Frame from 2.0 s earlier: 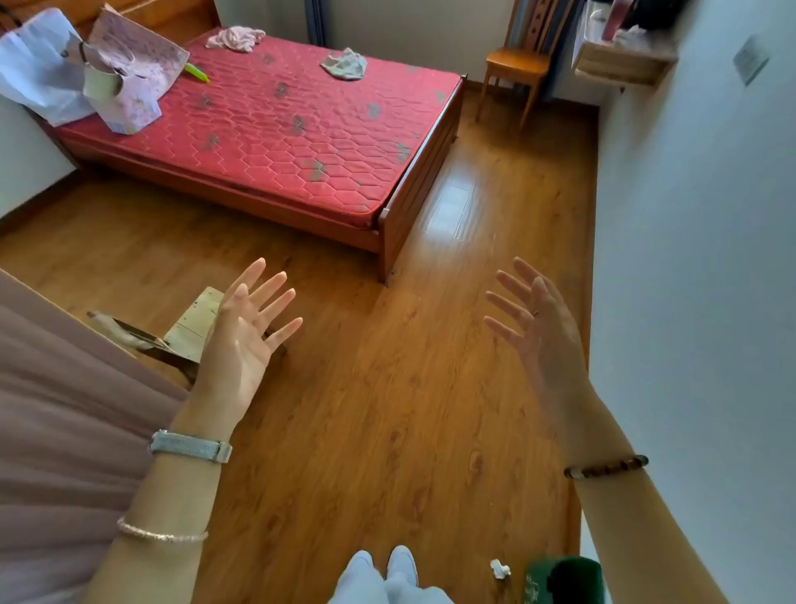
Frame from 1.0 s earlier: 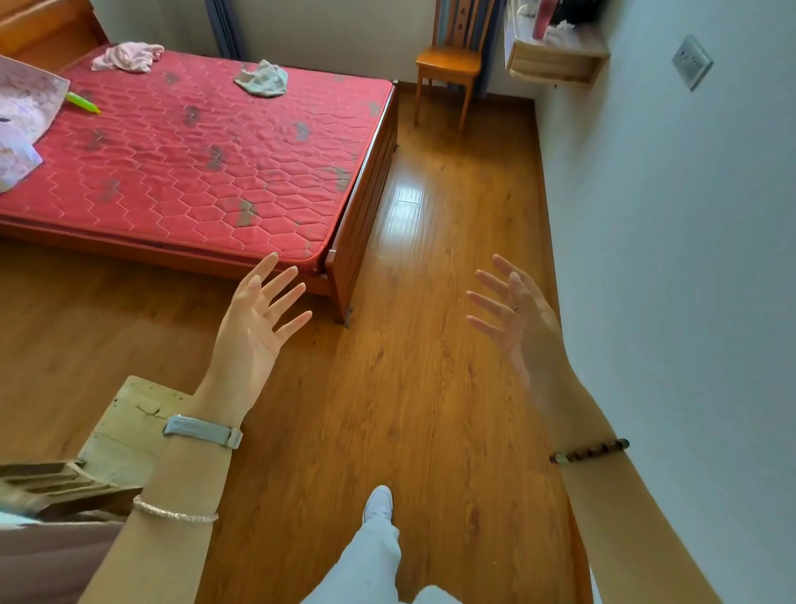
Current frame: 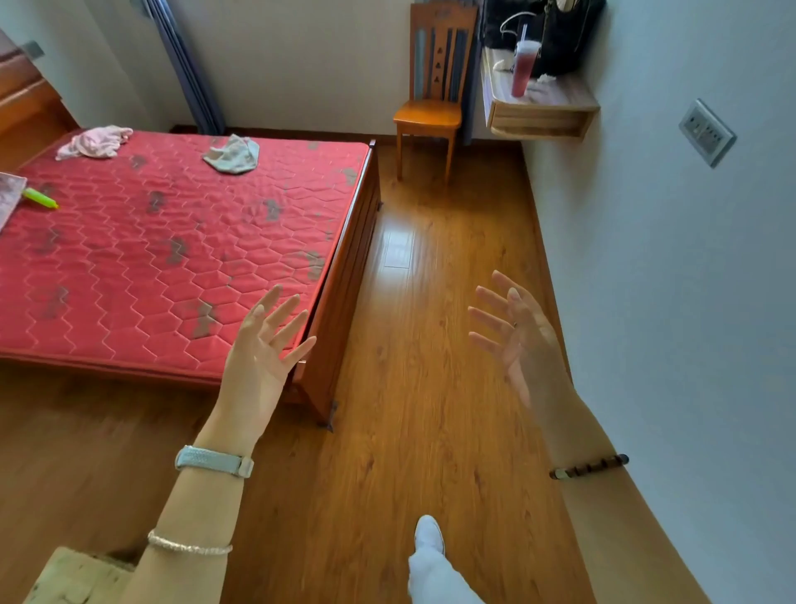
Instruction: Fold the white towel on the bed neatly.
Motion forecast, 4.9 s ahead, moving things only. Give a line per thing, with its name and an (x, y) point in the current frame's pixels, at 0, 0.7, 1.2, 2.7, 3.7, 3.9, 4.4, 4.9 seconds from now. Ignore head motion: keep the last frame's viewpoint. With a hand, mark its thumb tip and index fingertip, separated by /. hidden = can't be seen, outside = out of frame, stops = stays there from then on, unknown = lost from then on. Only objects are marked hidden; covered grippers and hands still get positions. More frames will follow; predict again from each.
left hand: (264, 308)/(282, 286) (315, 187)/(324, 177) (317, 109)/(325, 102) (373, 51)/(374, 51) (359, 17)/(357, 21) (365, 7)/(362, 14) (364, 5)/(363, 7) outside
right hand: (508, 292)/(491, 273) (502, 168)/(490, 163) (460, 97)/(453, 98) (466, 23)/(461, 37) (432, 6)/(428, 7) outside/(426, 1) outside outside

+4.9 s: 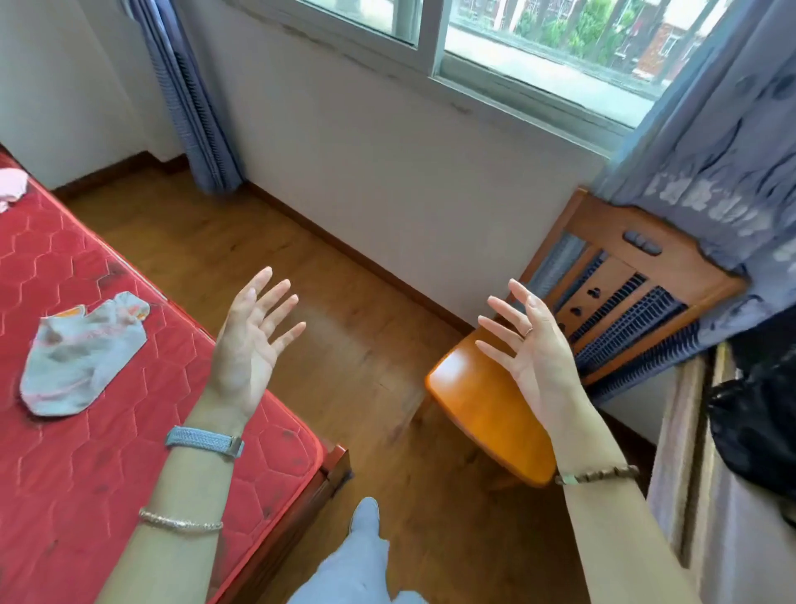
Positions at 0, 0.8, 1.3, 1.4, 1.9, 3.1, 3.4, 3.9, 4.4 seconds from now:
left hand: (255, 288)/(271, 267) (286, 210)/(286, 202) (235, 196)/(234, 188) (216, 192)/(215, 185) (99, 149)/(99, 148) (15, 196)/(1, 192) outside outside (66, 376)/(73, 387)
right hand: (524, 295)/(510, 280) (452, 168)/(439, 165) (381, 128)/(367, 127) (361, 120)/(347, 119) (247, 81)/(235, 81) (15, 83)/(8, 100) outside outside (4, 275)/(13, 283)

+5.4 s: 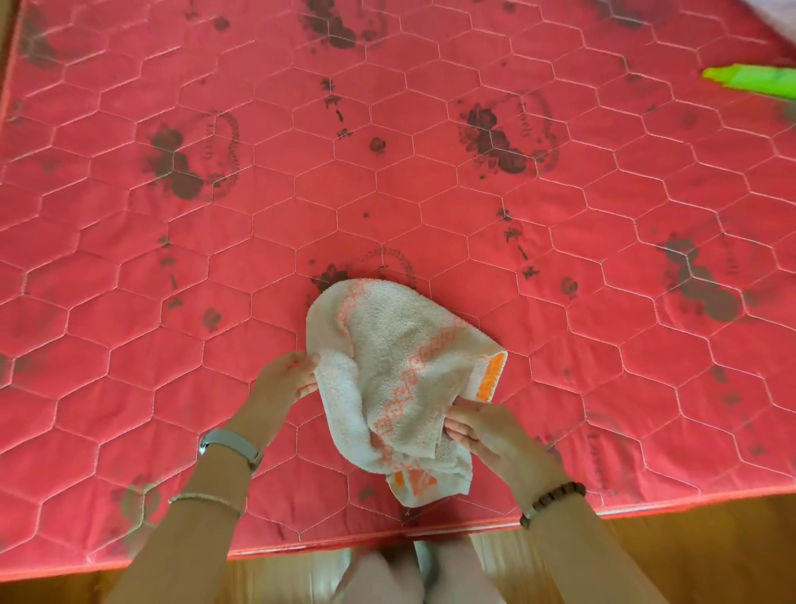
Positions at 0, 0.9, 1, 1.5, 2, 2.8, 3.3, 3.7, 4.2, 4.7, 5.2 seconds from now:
white towel with orange stripes: (398, 380) (408, 172) (407, 127) (407, 288) (412, 339) (410, 338) (414, 354) (413, 347) stops
left hand: (318, 358)/(322, 358) (202, 72)/(211, 71) (185, 30)/(192, 31) (285, 312)/(291, 317) (315, 349)/(306, 341) (317, 257)/(323, 268) (316, 289)/(319, 295) (316, 261)/(319, 263) (318, 279)/(322, 278) (330, 341)/(331, 351) (334, 401)/(329, 408)
right hand: (441, 417)/(439, 407) (607, 140)/(577, 168) (618, 102)/(592, 97) (522, 333)/(515, 350) (515, 339)/(513, 330) (480, 265)/(479, 273) (507, 298)/(503, 302) (517, 270)/(513, 265) (508, 284)/(506, 296) (499, 344)/(501, 349) (505, 399)/(509, 409)

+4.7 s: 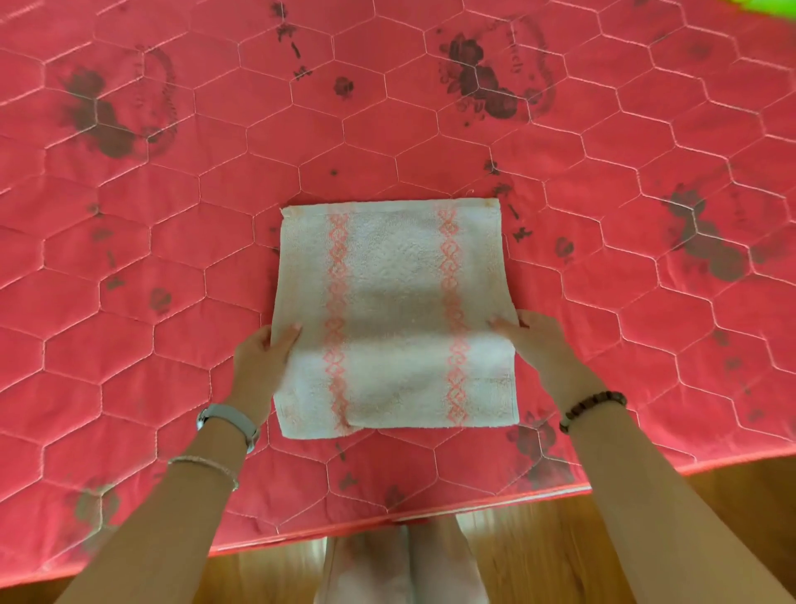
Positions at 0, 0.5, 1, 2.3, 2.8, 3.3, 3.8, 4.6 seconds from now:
left hand: (299, 321)/(300, 332) (307, 387)/(303, 395) (299, 410)/(273, 402) (378, 350)/(365, 311) (336, 309)/(322, 266) (375, 260)/(367, 223) (319, 243)/(299, 211) (294, 248)/(291, 242)
right hand: (489, 317)/(491, 322) (496, 377)/(501, 387) (512, 410)/(516, 409) (404, 334)/(408, 297) (463, 302)/(482, 266) (419, 267)/(423, 232) (459, 254)/(465, 219) (494, 242)/(496, 247)

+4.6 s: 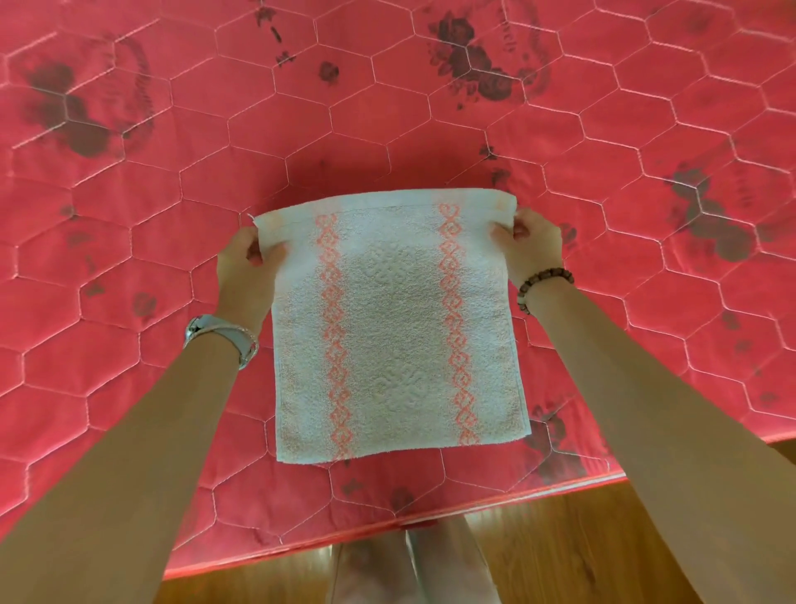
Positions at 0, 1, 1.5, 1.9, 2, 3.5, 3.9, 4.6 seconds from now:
white towel with orange stripes: (393, 324) (399, 382) (399, 386) (399, 376) (400, 374) (417, 344) (410, 343) (410, 343)
left hand: (284, 244)/(280, 238) (286, 428)/(292, 421) (282, 399)/(273, 389) (291, 351)/(283, 321) (290, 345)/(284, 313) (371, 251)/(383, 225) (400, 308)/(392, 264) (406, 374)/(388, 323)
right hand: (494, 230)/(496, 234) (530, 417)/(510, 407) (509, 380)/(507, 363) (510, 322)/(497, 300) (510, 324)/(501, 298) (478, 374)/(482, 370) (414, 296)/(416, 256) (424, 355)/(443, 310)

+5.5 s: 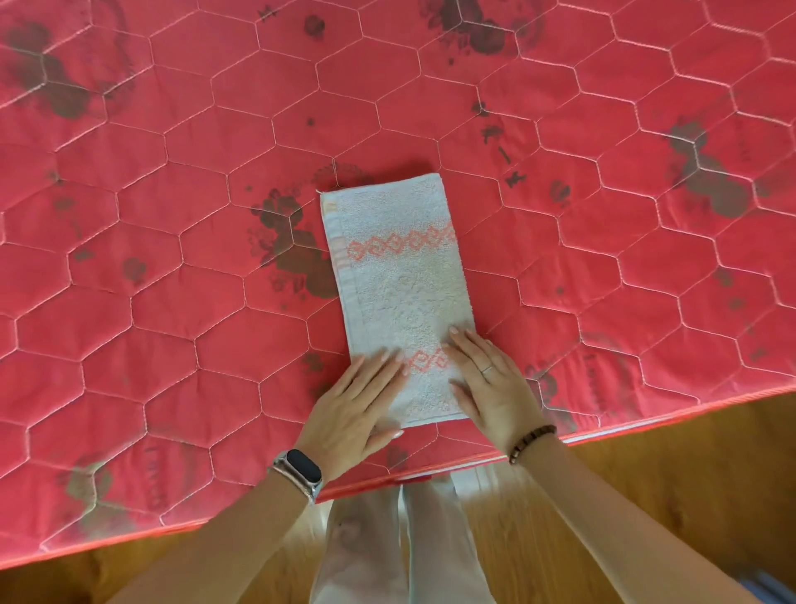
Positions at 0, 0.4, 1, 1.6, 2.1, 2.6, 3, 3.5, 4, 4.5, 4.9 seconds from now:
white towel with orange stripes: (400, 301) (400, 301) (401, 301) (399, 297) (399, 296) (398, 289) (395, 302) (394, 305) (393, 304) (396, 302) (399, 319)
left hand: (399, 421)/(400, 364) (357, 427)/(388, 403) (369, 404)/(381, 399) (350, 371)/(363, 355) (369, 382)/(383, 366) (357, 384)/(371, 349) (358, 366)/(353, 351) (346, 338)/(340, 337) (346, 383)/(366, 335) (345, 365)/(352, 321) (343, 334)/(350, 323)
right hand: (455, 379)/(449, 343) (519, 406)/(474, 386) (476, 397)/(464, 382) (467, 350)/(462, 339) (467, 371)/(446, 360) (472, 368)/(453, 341) (456, 336)/(456, 325) (455, 324)/(461, 315) (467, 362)/(440, 331) (467, 342)/(442, 309) (460, 321)/(457, 307)

